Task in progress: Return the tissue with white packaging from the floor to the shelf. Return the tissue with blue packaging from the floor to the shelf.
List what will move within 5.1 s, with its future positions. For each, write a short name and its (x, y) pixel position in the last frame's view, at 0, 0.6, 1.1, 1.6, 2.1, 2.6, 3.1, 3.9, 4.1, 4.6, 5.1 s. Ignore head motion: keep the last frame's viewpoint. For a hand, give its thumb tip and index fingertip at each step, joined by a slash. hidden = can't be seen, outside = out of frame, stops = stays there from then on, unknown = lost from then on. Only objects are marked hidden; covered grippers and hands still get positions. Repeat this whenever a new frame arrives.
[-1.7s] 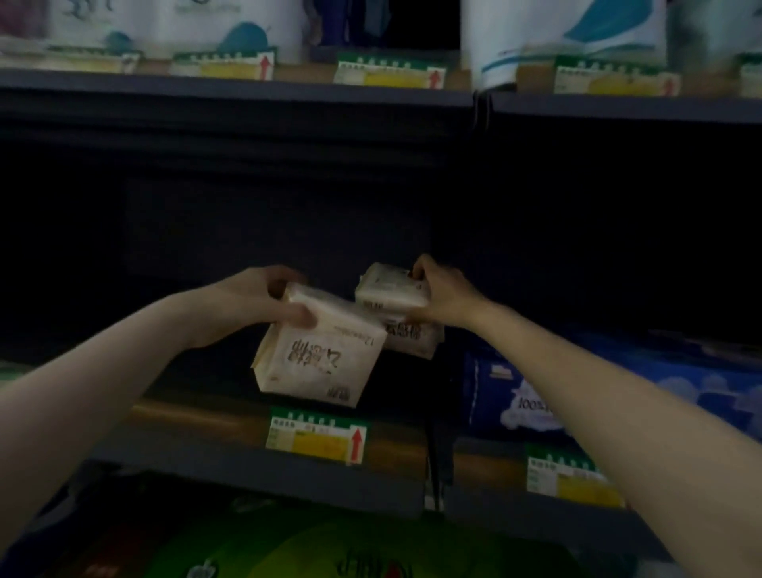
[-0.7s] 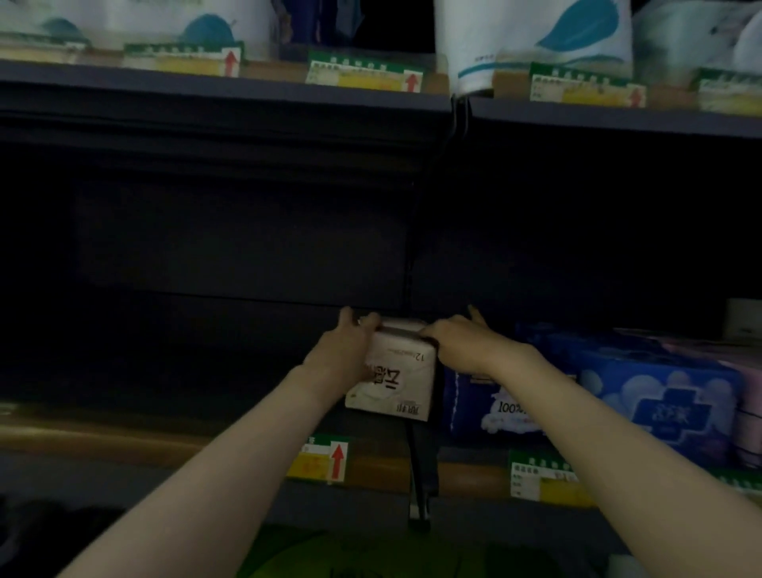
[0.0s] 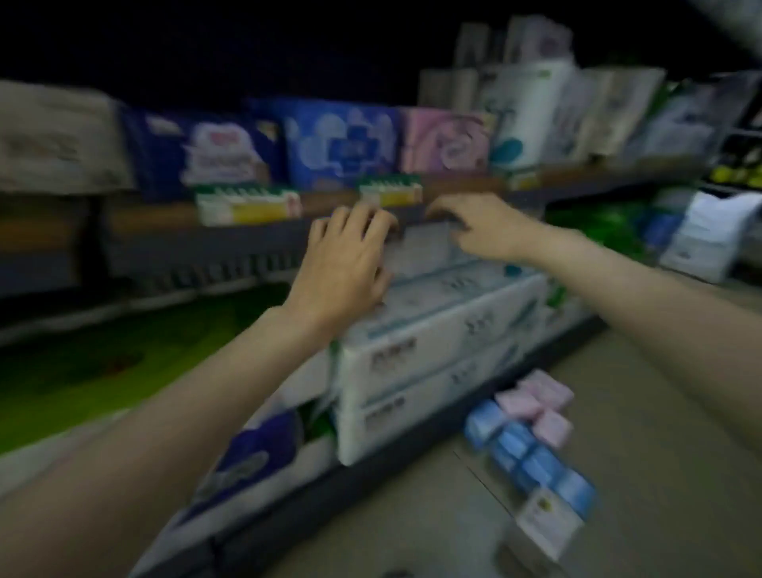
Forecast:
white tissue pack: (548, 524) (548, 524) (506, 513) (434, 297) (11, 64) (53, 148) (34, 156) stops
blue tissue pack: (574, 491) (574, 491) (574, 491) (574, 491) (574, 491) (574, 491) (574, 491) (574, 491) (589, 496) (520, 504) (520, 520)
blue tissue pack: (539, 468) (539, 468) (539, 468) (539, 468) (539, 468) (539, 468) (539, 468) (539, 468) (539, 468) (544, 464) (530, 496)
left hand: (381, 261)/(387, 232) (497, 479)/(496, 450) (500, 536)/(486, 470) (416, 315)/(398, 250) outside outside (259, 144)/(256, 101) (497, 465)/(499, 438) (498, 475)/(500, 451) (487, 514)/(483, 471) (493, 540)/(495, 511)
right hand: (452, 230)/(428, 213) (596, 541)/(539, 487) (512, 524)/(493, 460) (445, 310)/(428, 241) (78, 40)/outside (157, 140)/(90, 103) (354, 170)/(325, 114) (588, 498)/(557, 474) (581, 530)/(552, 490) (519, 478)/(507, 452) (535, 508)/(526, 466)

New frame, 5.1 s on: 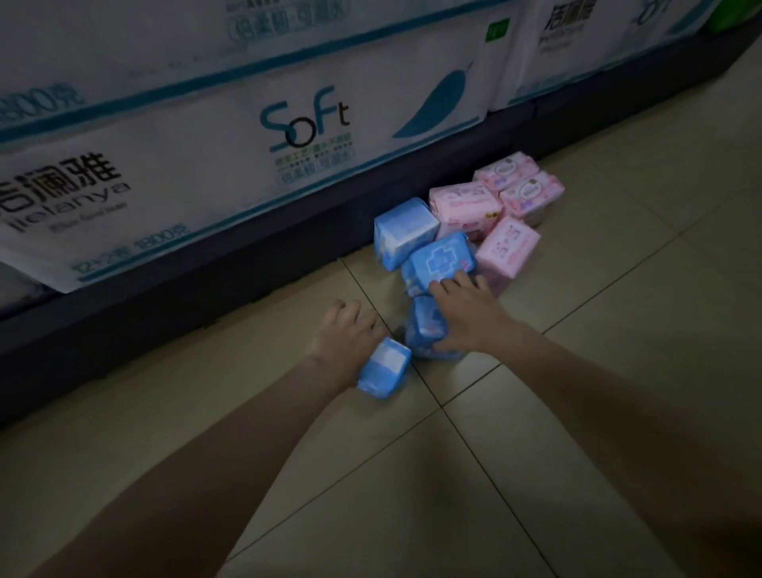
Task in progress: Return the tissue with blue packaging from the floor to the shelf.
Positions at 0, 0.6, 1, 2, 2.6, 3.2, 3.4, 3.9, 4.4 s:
blue tissue pack: (438, 262) (438, 262) (438, 262) (438, 262) (438, 262) (438, 262) (438, 262) (438, 262) (388, 295)

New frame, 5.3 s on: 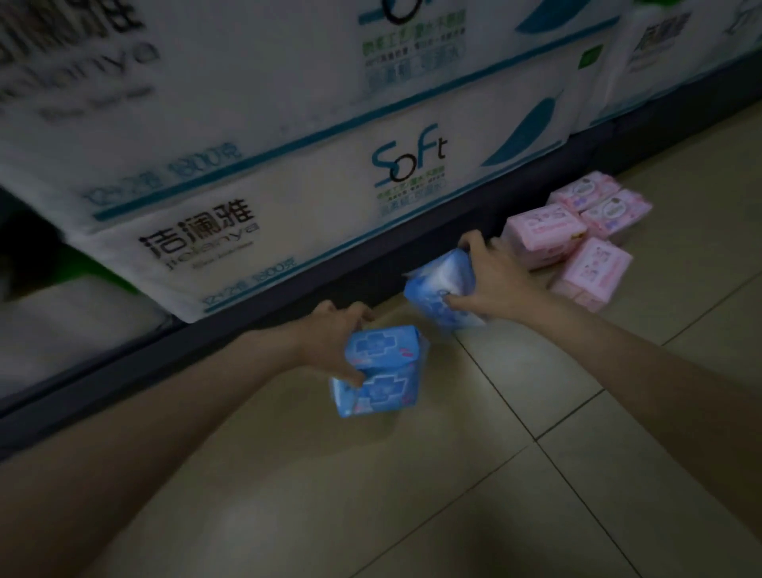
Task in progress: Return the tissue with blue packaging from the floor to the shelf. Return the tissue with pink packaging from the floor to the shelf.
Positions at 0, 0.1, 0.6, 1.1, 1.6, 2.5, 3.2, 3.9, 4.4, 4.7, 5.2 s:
blue tissue pack: (379, 371) (322, 384) hidden hidden hidden hidden hidden hidden hidden hidden hidden
blue and white tissue pack: (443, 290) (413, 287) hidden hidden hidden hidden hidden hidden hidden hidden hidden
pink cotton tissue pack: (593, 273) (593, 273) (593, 273) (593, 273) (593, 273) (593, 273) (593, 273) (497, 315) (463, 327) (391, 346) hidden
pink cotton tissue pack: (544, 234) (544, 234) (544, 234) (544, 234) (544, 234) (544, 234) (544, 234) (528, 242) (492, 278) (460, 277) hidden
left hand: (364, 378)/(375, 312) (310, 381)/(337, 310) unknown
right hand: (443, 300)/(459, 247) (406, 300)/(427, 239) unknown

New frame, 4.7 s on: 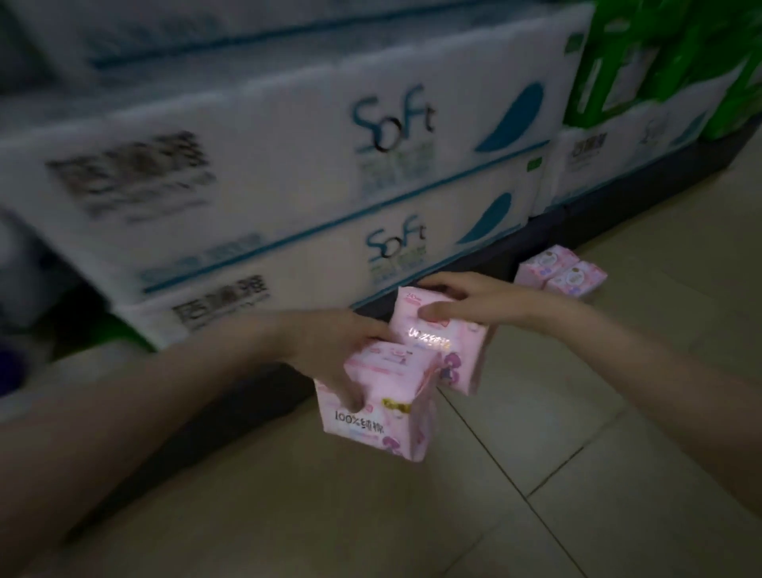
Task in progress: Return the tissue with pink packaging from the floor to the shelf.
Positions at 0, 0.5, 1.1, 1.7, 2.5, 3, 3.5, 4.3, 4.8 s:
pink SOFT tissue pack: (576, 281) (576, 281) (576, 281) (576, 281) (576, 281) (576, 281) (576, 281) (558, 295) (514, 339)
pink SOFT tissue pack: (547, 266) (547, 266) (547, 266) (547, 266) (547, 266) (547, 266) (547, 266) (547, 266) (508, 290)

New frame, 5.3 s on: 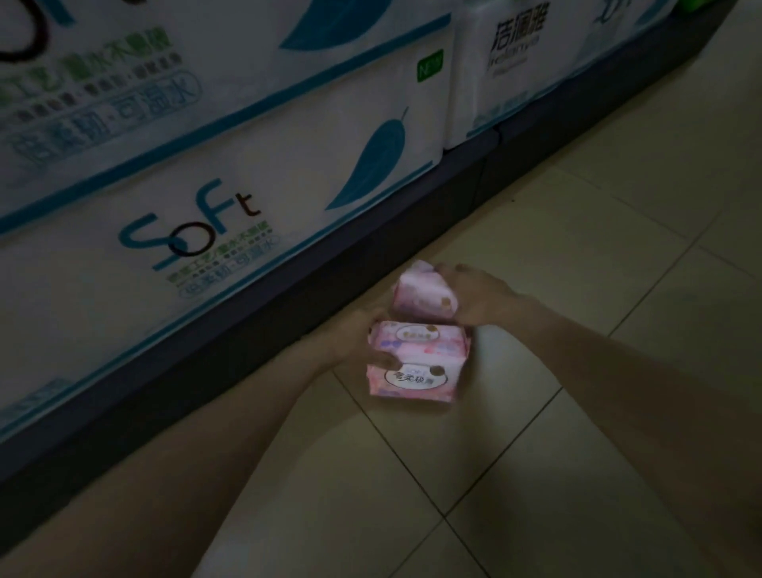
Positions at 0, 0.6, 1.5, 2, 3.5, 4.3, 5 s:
pink SOFT tissue pack: (417, 361) outside hidden hidden hidden hidden hidden
pink SOFT tissue pack: (424, 293) outside hidden hidden hidden hidden hidden
left hand: (397, 363)/(395, 324) outside unknown
right hand: (434, 319)/(434, 275) outside unknown

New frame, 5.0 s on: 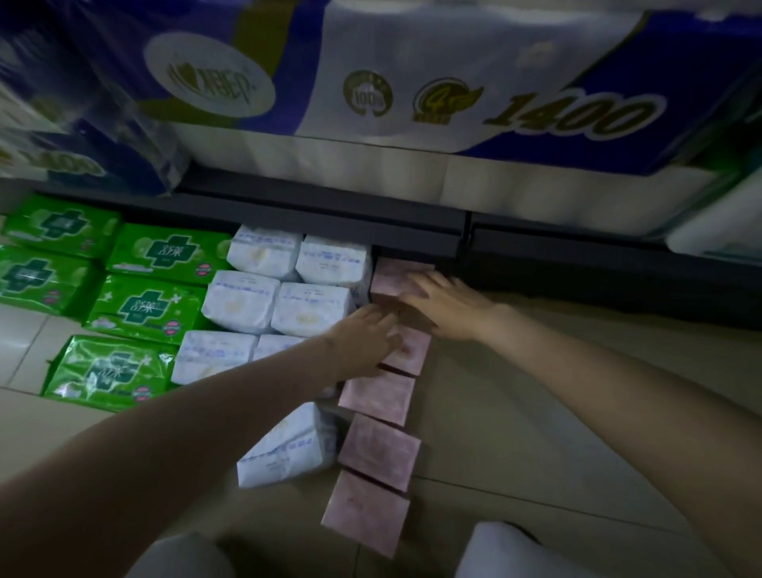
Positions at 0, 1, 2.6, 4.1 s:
left hand: (384, 363)/(400, 331) (365, 399)/(408, 338) unknown
right hand: (426, 318)/(395, 287) (407, 312)/(398, 283) unknown

